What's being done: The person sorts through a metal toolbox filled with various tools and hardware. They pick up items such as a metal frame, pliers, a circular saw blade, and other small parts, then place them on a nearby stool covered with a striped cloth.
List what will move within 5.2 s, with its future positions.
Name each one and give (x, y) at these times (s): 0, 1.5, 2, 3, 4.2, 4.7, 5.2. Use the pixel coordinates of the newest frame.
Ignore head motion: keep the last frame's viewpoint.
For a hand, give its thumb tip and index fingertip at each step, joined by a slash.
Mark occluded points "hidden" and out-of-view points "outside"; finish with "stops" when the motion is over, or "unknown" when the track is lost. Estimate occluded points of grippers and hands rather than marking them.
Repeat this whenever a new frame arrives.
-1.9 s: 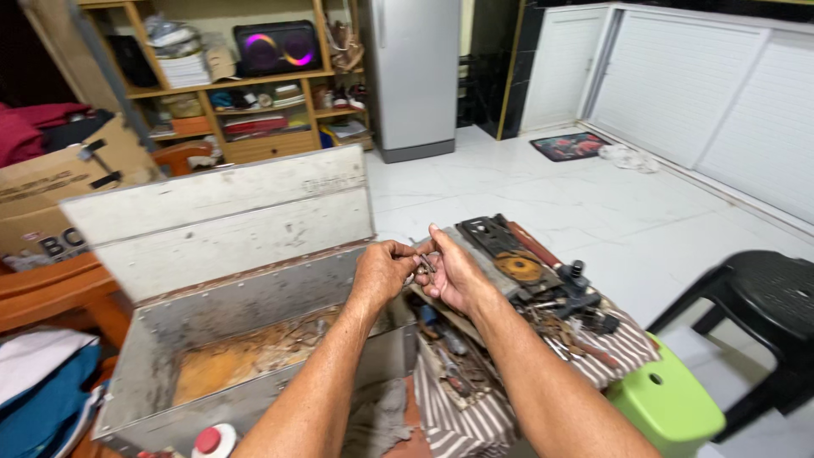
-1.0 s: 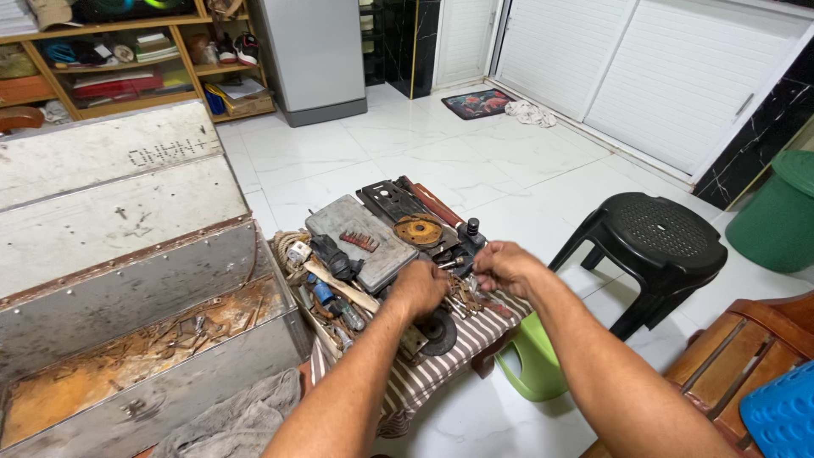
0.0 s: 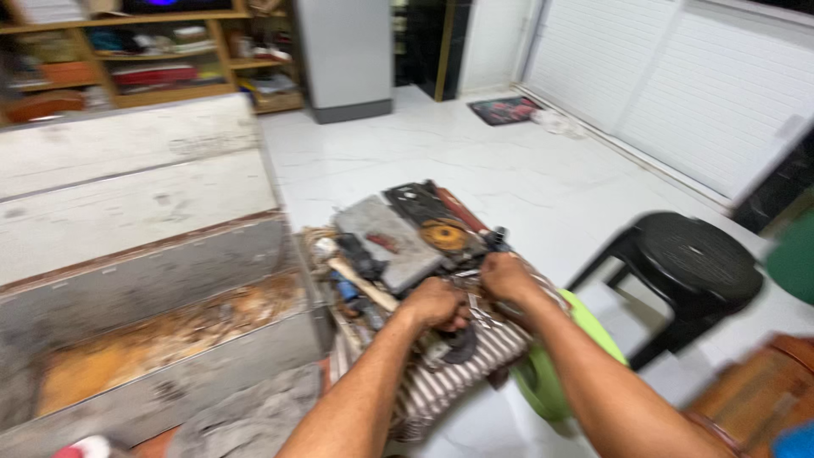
left hand: (465, 295)/(468, 309) (81, 361)/(92, 351) (108, 349)/(138, 337) (71, 316)/(87, 312) outside/(15, 313) outside/(17, 318) outside/(18, 321)
right hand: (488, 271)/(489, 274) (175, 312)/(158, 308) (183, 302)/(181, 306) (143, 326)/(127, 325) (117, 329)/(103, 324) (126, 330)/(106, 326) (126, 331)/(119, 323)

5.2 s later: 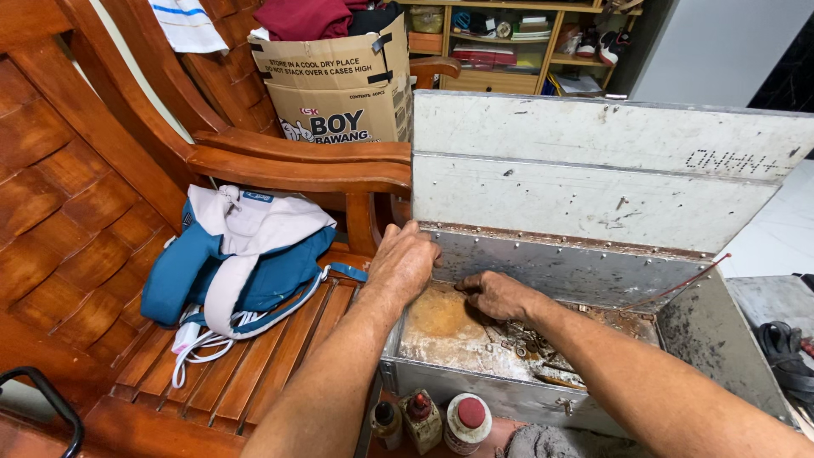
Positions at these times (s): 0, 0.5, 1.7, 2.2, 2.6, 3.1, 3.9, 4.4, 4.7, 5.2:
right hand: (468, 301)/(457, 286) (470, 315)/(449, 291) (449, 300)/(434, 298) (448, 307)/(432, 306) (449, 295)/(424, 285) (525, 308)/(491, 309) (541, 324)/(541, 326) (521, 350)/(505, 299) (521, 363)/(486, 303) (518, 342)/(506, 317)

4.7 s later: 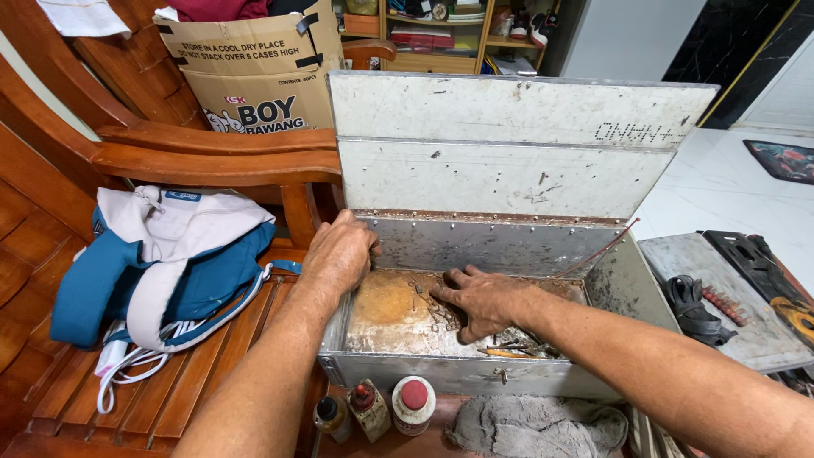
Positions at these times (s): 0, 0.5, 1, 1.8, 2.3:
small rusty metal plate: hidden (458, 308) (458, 308) (455, 304) (464, 292)
right hand: (466, 341)/(431, 287) (463, 321)/(451, 298) (475, 331)/(434, 289) (471, 321)/(454, 298) (474, 308)/(462, 301)

